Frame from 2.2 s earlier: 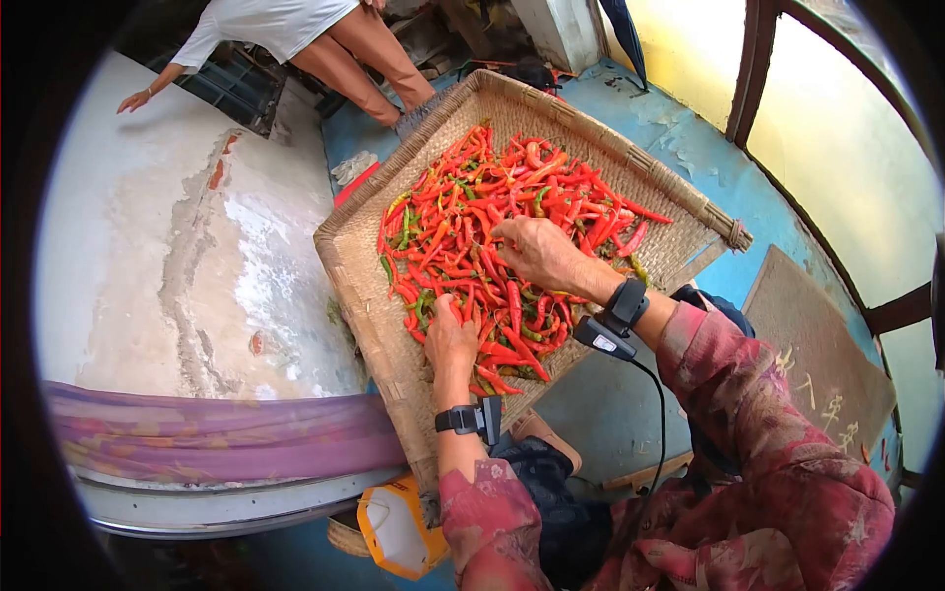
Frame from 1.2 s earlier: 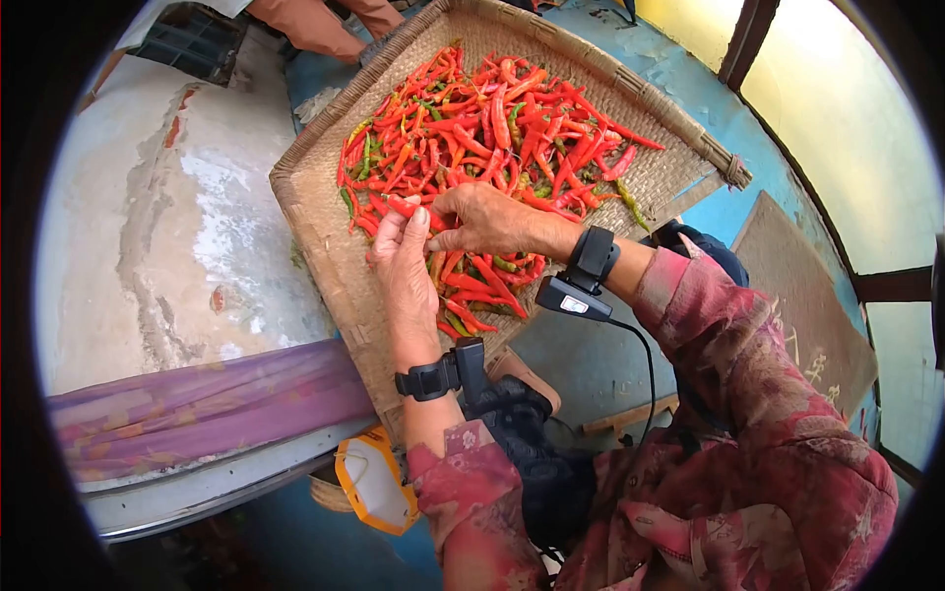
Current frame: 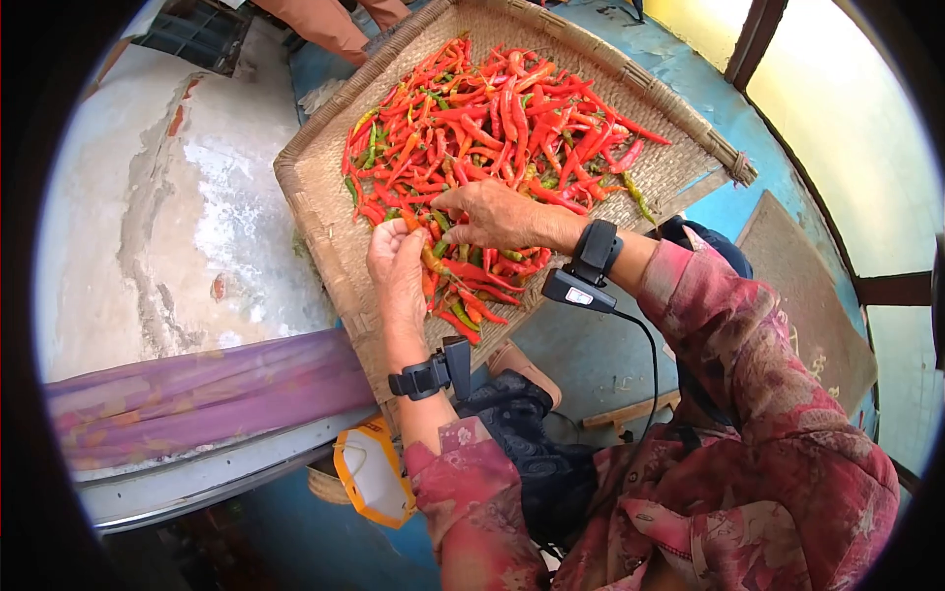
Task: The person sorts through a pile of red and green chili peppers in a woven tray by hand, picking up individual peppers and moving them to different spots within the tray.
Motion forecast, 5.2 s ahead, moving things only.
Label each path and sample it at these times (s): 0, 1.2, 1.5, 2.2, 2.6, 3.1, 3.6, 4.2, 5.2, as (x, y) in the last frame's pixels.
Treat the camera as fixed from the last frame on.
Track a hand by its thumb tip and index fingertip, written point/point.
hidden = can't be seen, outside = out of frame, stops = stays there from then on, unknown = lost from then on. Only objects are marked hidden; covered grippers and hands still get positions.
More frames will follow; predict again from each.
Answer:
orange chili pepper: hidden hidden hidden hidden hidden hidden (433, 200) (437, 167) hidden
left hand: (419, 226)/(413, 222) (471, 232)/(458, 222) (462, 192)/(452, 189) (482, 198)/(457, 173) (397, 229)/(381, 225) (433, 211)/(413, 200) (438, 212)/(428, 208) (449, 203)/(441, 193) (420, 210)/(406, 193)
right hand: (450, 240)/(436, 209) (483, 182)/(471, 171) (474, 221)/(467, 203) (517, 130)/(508, 107) (522, 135)/(512, 118) (439, 212)/(443, 190) (449, 197)/(463, 192) (453, 178)/(465, 178) (485, 148)/(485, 146)

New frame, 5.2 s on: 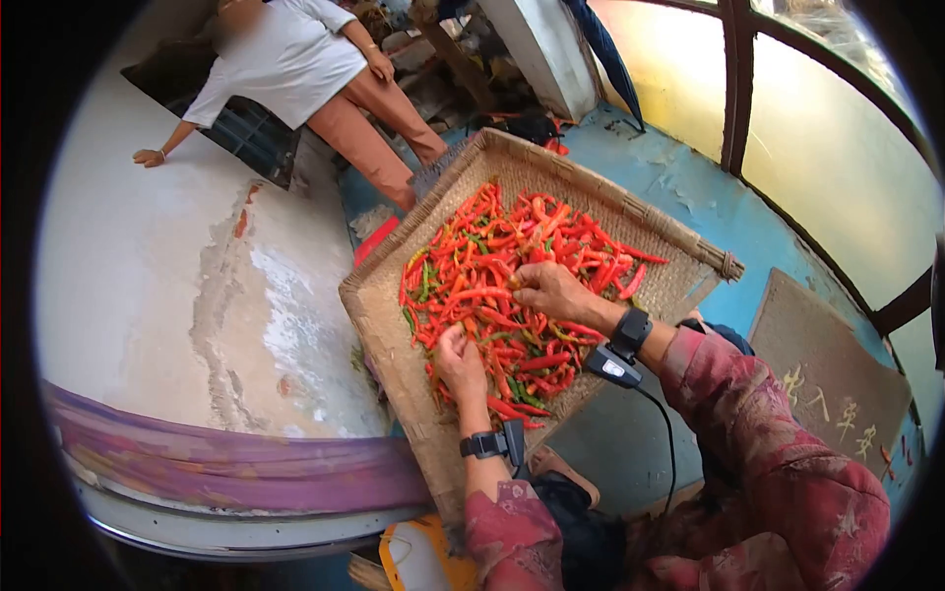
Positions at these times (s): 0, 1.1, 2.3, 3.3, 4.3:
left hand: (471, 340)/(459, 327) (509, 345)/(505, 343) (483, 345)/(489, 347) unknown
right hand: (519, 293)/(519, 291) (530, 348)/(531, 334) (507, 358)/(516, 346) (602, 167)/(581, 150) (518, 323)/(520, 317)

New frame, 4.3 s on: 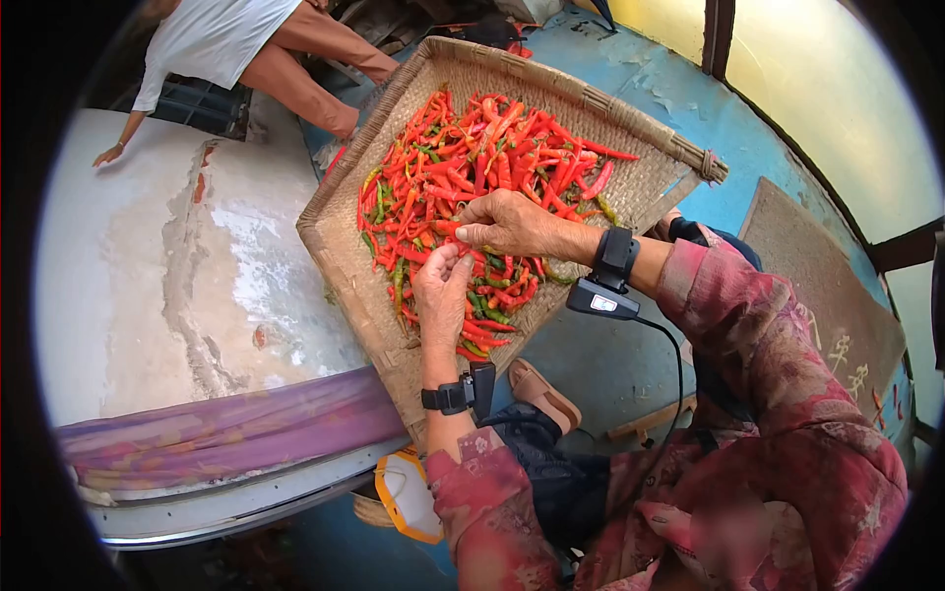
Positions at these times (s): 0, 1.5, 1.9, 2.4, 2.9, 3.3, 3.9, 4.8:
slender red chili pepper: hidden hidden (402, 301) (411, 295) (429, 303) (426, 297) hidden hidden
left hand: (467, 254)/(462, 245) (458, 340)/(467, 319) (425, 301)/(421, 296) (427, 280)/(431, 284) (416, 279)/(428, 283) (407, 283)/(409, 284) (530, 244)/(533, 222) (449, 298)/(423, 286)
right hand: (457, 236)/(463, 229) (449, 215)/(456, 196) (457, 247)/(454, 231) (448, 281)/(453, 274) (436, 295)/(430, 280) (441, 246)/(438, 213) (468, 191)/(460, 164) (434, 205)/(429, 180)

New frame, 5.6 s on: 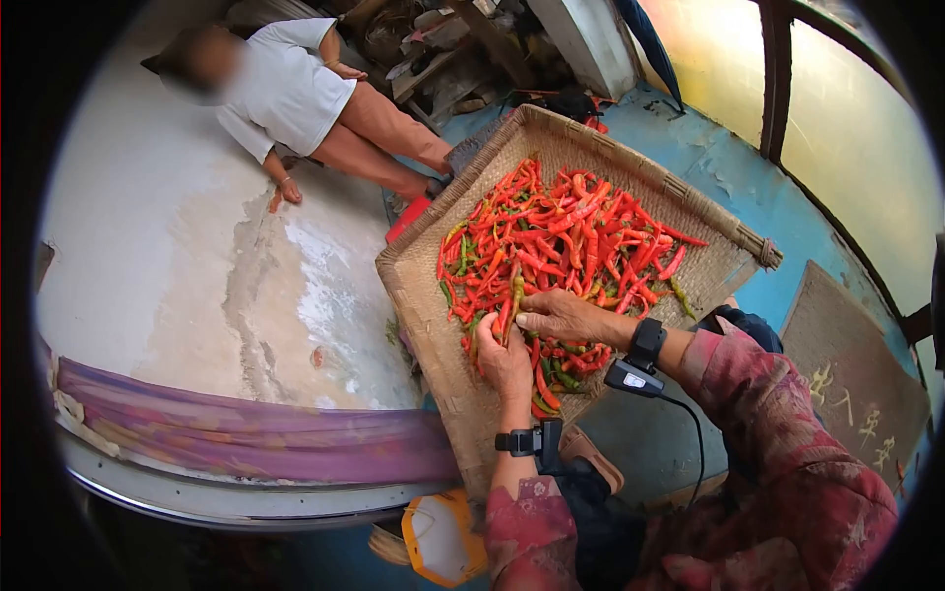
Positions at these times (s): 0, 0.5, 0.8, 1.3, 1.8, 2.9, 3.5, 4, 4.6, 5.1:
yellow-green chili pepper: (517, 291) (530, 286) (540, 242) (543, 260) stops
left hand: (511, 323)/(493, 315) (523, 346)/(514, 336) (506, 347)/(493, 333) (506, 338)/(513, 336) (513, 324)/(508, 315) (512, 331)/(509, 331) (540, 305)/(510, 301) (545, 350)/(530, 341) (507, 342)/(504, 324) (507, 346)/(496, 334)
right hand: (520, 323)/(526, 316) (545, 294)/(546, 292) (537, 267)/(537, 247) (530, 288)/(539, 297) (536, 330)/(540, 322) (514, 318)/(523, 314) (545, 264)/(546, 236) (529, 342)/(542, 339) (536, 295)/(533, 281) (525, 346)/(522, 322)

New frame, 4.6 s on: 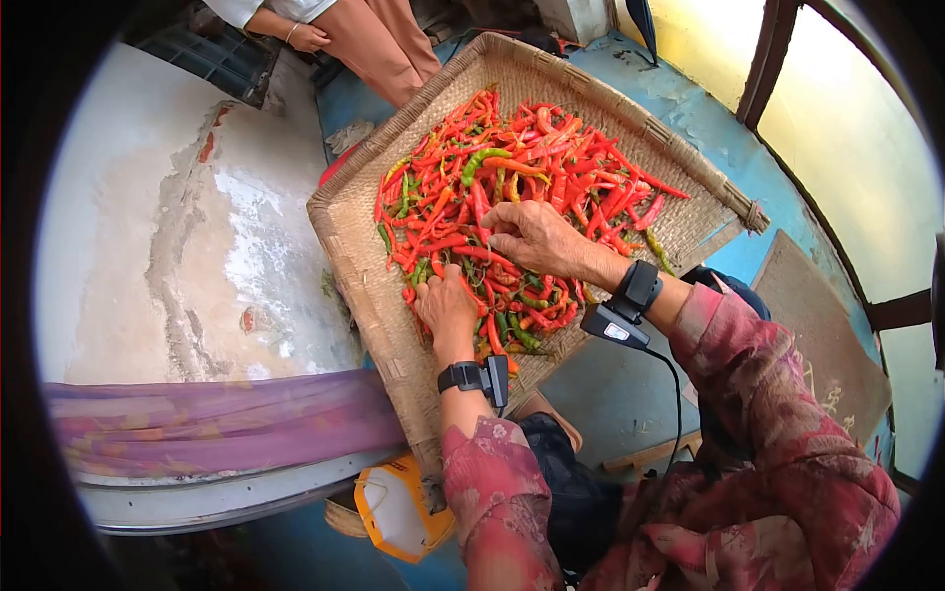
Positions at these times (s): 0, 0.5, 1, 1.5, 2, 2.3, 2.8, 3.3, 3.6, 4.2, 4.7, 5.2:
orange-red chili pepper: hidden (459, 292) (479, 279) hidden hidden hidden hidden hidden hidden hidden hidden hidden
olive green chili pepper: hidden hidden hidden hidden hidden hidden hidden hidden hidden (462, 275) (460, 262) (470, 181)
left hand: (456, 294)/(452, 273) (458, 300)/(444, 286) (483, 287)/(467, 275) (471, 288)/(459, 275) (471, 273)/(459, 268) (428, 289)/(422, 278) (487, 301)/(490, 282) (474, 254)/(478, 250) (457, 277)/(444, 283) (476, 300)/(457, 290) (483, 326)/(465, 312) (467, 315)/(459, 312)
right hand: (495, 239)/(492, 222) (480, 300)/(476, 271) (480, 298)/(493, 289) (508, 216)/(493, 183) (486, 303)/(486, 283) (493, 218)/(508, 206) (486, 224)/(499, 242) (482, 253)/(485, 237) (510, 219)/(515, 205) (470, 295)/(480, 288) (476, 261)/(465, 257) (487, 248)/(478, 222)

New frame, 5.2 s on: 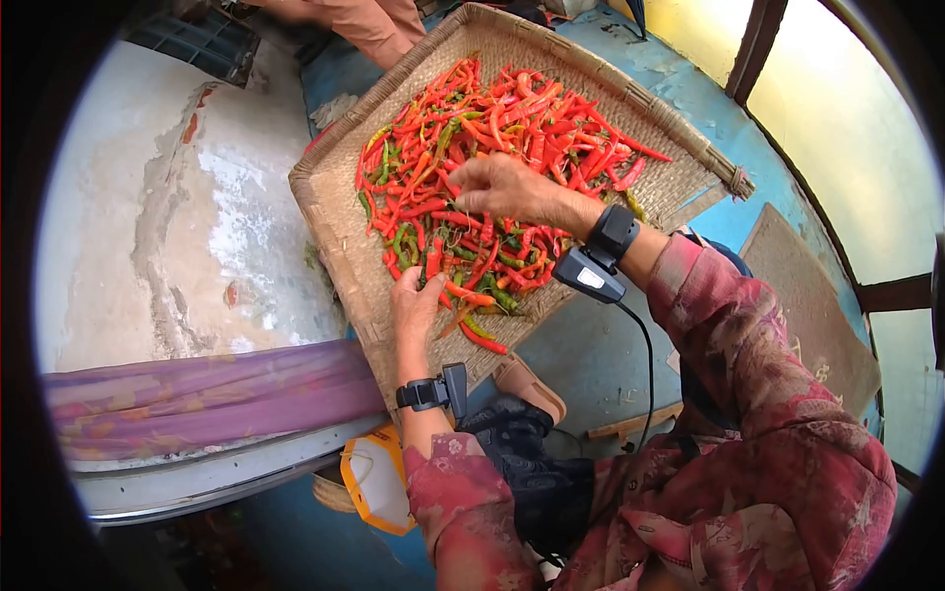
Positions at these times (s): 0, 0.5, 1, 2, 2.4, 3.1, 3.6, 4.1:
pale yellow-green chili pepper: hidden hidden hidden (449, 244) (429, 209) (519, 130) stops
left hand: (444, 277)/(436, 273) (431, 256)/(427, 252) (417, 294)/(407, 271) (466, 252)/(454, 245) (420, 207)/(433, 211) (598, 240)/(592, 210) (440, 228)/(442, 213) (381, 251)/(368, 241)
right hand: (462, 205)/(453, 180) (451, 233)/(454, 227) (471, 134)/(471, 126) (449, 223)/(480, 218) (453, 230)/(456, 210) (512, 103)/(507, 107) (519, 116)/(515, 120) (469, 189)/(468, 187)

